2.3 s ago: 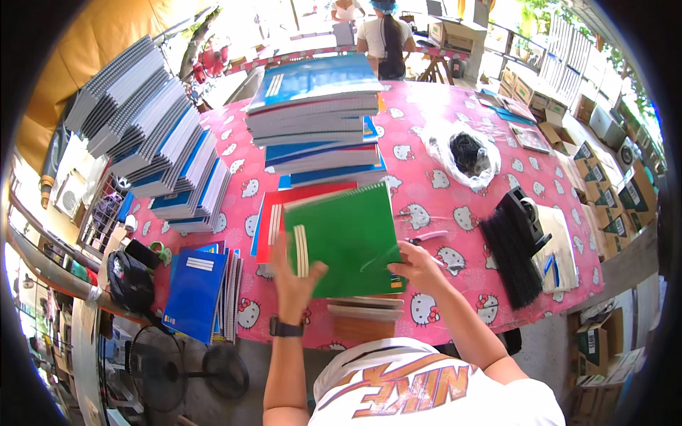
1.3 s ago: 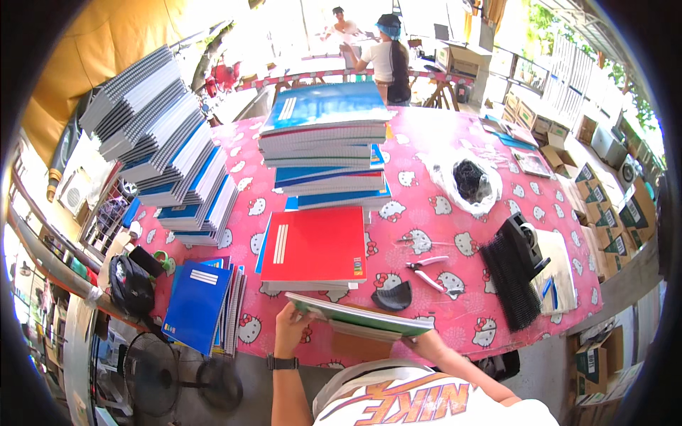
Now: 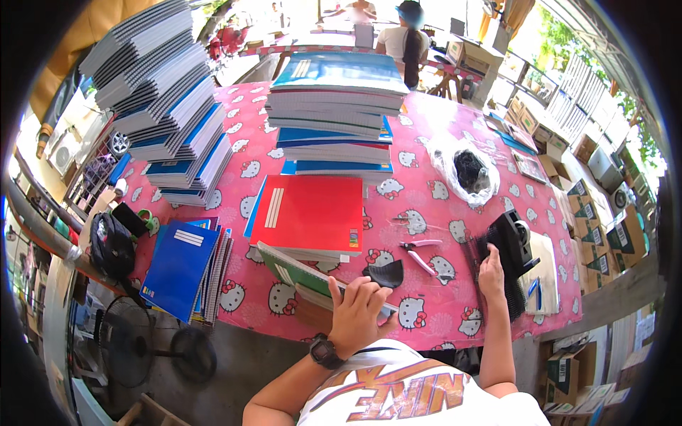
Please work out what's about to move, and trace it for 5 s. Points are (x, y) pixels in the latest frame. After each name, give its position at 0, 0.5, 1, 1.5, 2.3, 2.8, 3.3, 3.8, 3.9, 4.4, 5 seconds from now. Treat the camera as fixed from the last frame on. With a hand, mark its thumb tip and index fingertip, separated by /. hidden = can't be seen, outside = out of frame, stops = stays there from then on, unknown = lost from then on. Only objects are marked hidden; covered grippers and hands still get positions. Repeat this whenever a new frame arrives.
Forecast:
black spiral binding coil: (476, 266) (424, 300) (427, 305) (428, 292) (419, 321) (415, 319) (422, 306) (420, 303) (419, 303) (421, 307) (420, 311)
left hand: (393, 311)/(388, 290) (381, 305)/(386, 298) (382, 309)/(387, 301) (392, 298)/(393, 290) (371, 327)/(375, 325) (375, 315)/(381, 310) (385, 304)/(392, 296) (390, 301)/(393, 293) (390, 302)/(393, 294) (390, 305)/(393, 295) (381, 309)/(381, 296)
right hand: (484, 255)/(490, 247) (415, 305)/(408, 290) (415, 313)/(406, 300) (412, 301)/(409, 288) (401, 328)/(393, 319) (400, 329)/(394, 320) (407, 311)/(401, 302) (407, 302)/(403, 290) (407, 304)/(403, 292) (402, 310)/(403, 298) (398, 314)/(400, 298)

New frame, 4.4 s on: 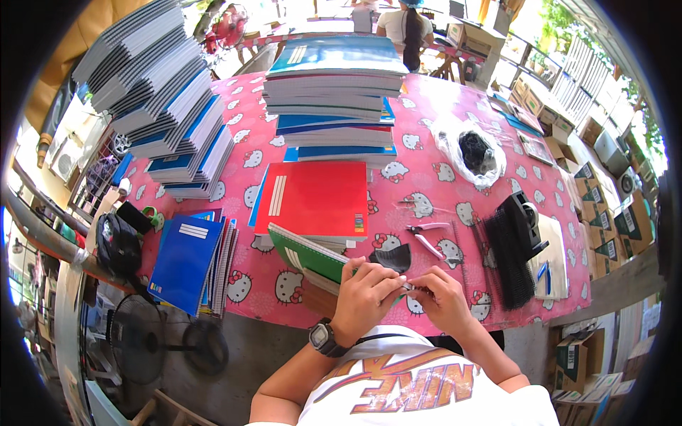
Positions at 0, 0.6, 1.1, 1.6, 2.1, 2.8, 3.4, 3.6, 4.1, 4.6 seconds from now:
black rubber grip pad: (392, 258) (392, 258) (392, 258) (392, 258) (392, 258) (389, 255) (421, 288) (403, 279) (408, 281) (402, 274)
black spiral binding coil: (432, 293) (430, 296) (436, 290) (426, 286) (425, 300) (427, 315) (437, 301) (430, 311) (437, 312) (429, 311)
left hand: (400, 290)/(403, 281) (391, 295)/(390, 281) (394, 290)/(388, 281) (394, 290)/(388, 279) (404, 304)/(404, 294) (397, 306)/(398, 297) (398, 301)/(397, 291) (399, 306)/(396, 293) (376, 303)/(365, 289) (368, 295)/(357, 274)
right hand: (412, 296)/(413, 284) (408, 300)/(410, 284) (405, 293)/(401, 277) (407, 294)/(407, 277) (421, 257)/(413, 246) (389, 269)/(395, 241) (416, 305)/(415, 281) (419, 287)/(394, 271) (414, 293)/(404, 276) (422, 283)/(399, 276)

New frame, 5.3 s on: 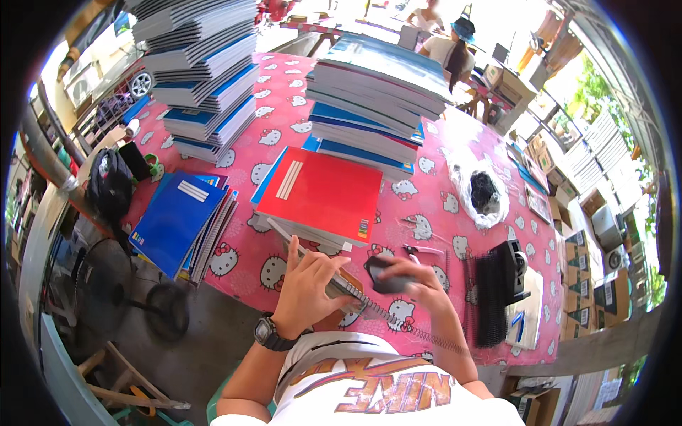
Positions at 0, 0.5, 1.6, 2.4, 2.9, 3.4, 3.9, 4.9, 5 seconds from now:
green notebook: (320, 272) (308, 284) (334, 295) (351, 299) (343, 301) (343, 300) (410, 298) (397, 325) (392, 326)
black rubber grip pad: (386, 276) (371, 280) (380, 281) (369, 263) (342, 267) (330, 252) (438, 301) stops
black spiral binding coil: (400, 323) (392, 320) (394, 321) (372, 295) (361, 294) (358, 291) (393, 281) (389, 281) (386, 279)
left hand: (350, 298)/(347, 260) (349, 295)/(337, 238) (342, 293)/(344, 270) (313, 259)/(305, 230) (306, 256)/(304, 235) (303, 255)/(304, 237) (365, 281)/(364, 266) (386, 284)/(384, 272) (391, 283)/(388, 271)
right hand: (384, 295)/(373, 275) (373, 290)/(360, 270) (390, 296)/(379, 273) (372, 274)/(359, 258) (363, 273)/(345, 258) (353, 268)/(341, 250) (416, 297)/(424, 267) (394, 293)/(401, 284) (398, 290)/(403, 280)

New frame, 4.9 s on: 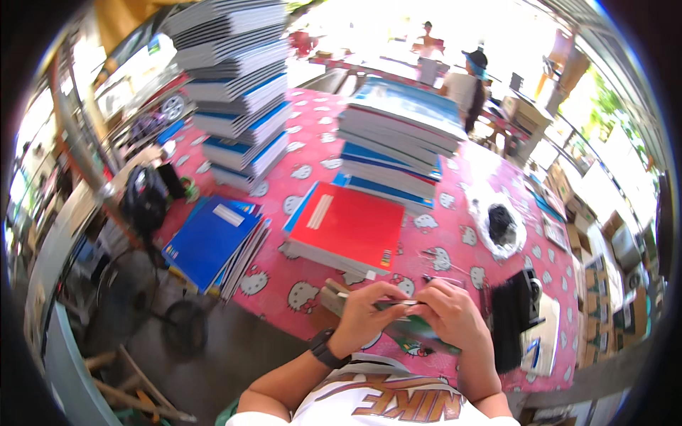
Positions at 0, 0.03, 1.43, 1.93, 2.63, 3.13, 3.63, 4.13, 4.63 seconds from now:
green notebook: (410, 328) (407, 329) (197, 231) (210, 233) (220, 234) stops
red notebook: (348, 225) (348, 225) (348, 225) (348, 225) (354, 224) (373, 270) (375, 286) (320, 296) (342, 299)
left hand: (405, 308)/(403, 297) (409, 307)/(407, 296) (239, 262)/(219, 239) (248, 249)/(237, 231) (349, 263)/(355, 249) (367, 301)/(376, 293) (321, 272)/(320, 246) (292, 285)/(291, 272) (287, 256)/(293, 259)
right hand: (411, 314)/(417, 305) (414, 312)/(419, 303) (437, 312)/(439, 298) (414, 319)/(413, 305) (410, 331)/(410, 318) (416, 292)/(401, 290) (404, 333)/(407, 316) (423, 324)/(423, 319) (466, 304)/(477, 285)

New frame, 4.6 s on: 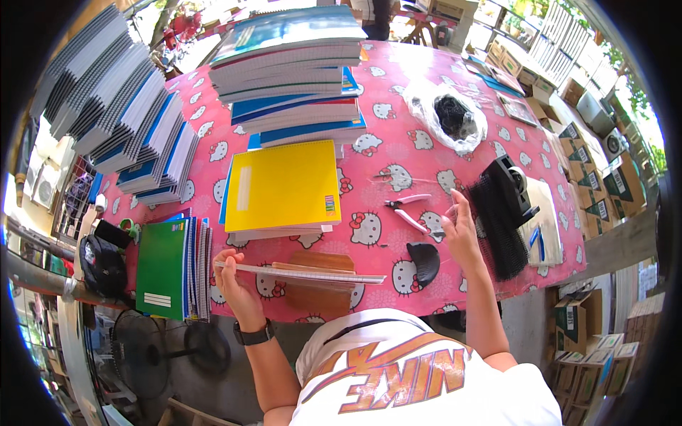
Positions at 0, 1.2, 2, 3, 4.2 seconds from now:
black rubber grip pad: (423, 262) (423, 262) (423, 262) (423, 262) (403, 264)
black spiral binding coil: (445, 222) (423, 273) (422, 275) (419, 282) (429, 300)
left hand: (226, 257)/(234, 255) (388, 280)/(372, 265) (383, 284)/(377, 262) (371, 288)/(377, 281) (379, 286)/(379, 277)
right hand: (445, 219)/(449, 195) (407, 277)/(400, 260) (402, 280)/(392, 266) (398, 285)/(389, 276) (414, 256)/(419, 245)

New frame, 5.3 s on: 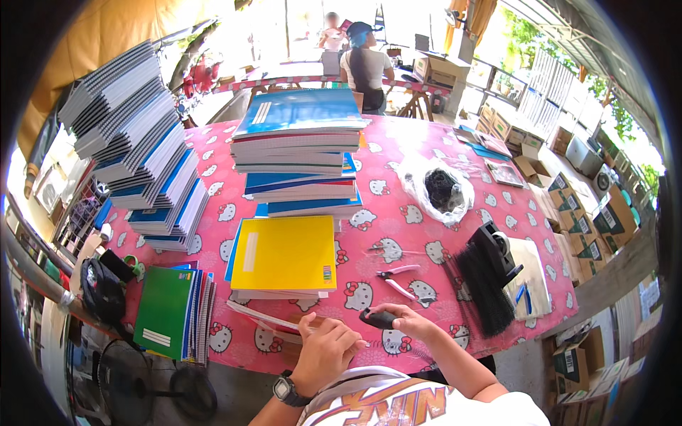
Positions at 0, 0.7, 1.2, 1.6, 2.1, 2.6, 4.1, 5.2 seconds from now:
red notebook: (288, 325) (289, 323) (290, 327) (285, 330) (291, 333) (292, 332) (290, 330) (307, 331)
black rubber grip pad: (378, 317) (395, 339) (373, 310) (366, 321) (362, 317) (349, 311) (323, 312) (299, 305)
black spiral binding coil: (400, 345) (412, 320) (402, 340) (395, 349) (390, 348) (384, 340) (350, 338) (333, 337)
left hand: (364, 347)/(361, 338) (366, 338)/(360, 328) (363, 345)/(359, 337) (343, 347)/(340, 339) (330, 346)/(320, 327) (309, 339)/(296, 312) (266, 322)/(253, 307) (269, 318)/(259, 302)
right hand: (392, 325)/(369, 313) (399, 359)/(391, 338) (386, 317)/(365, 307) (373, 339)/(359, 324) (358, 341)/(354, 316) (346, 336)/(337, 319) (334, 329)/(318, 315) (303, 319)/(294, 302)

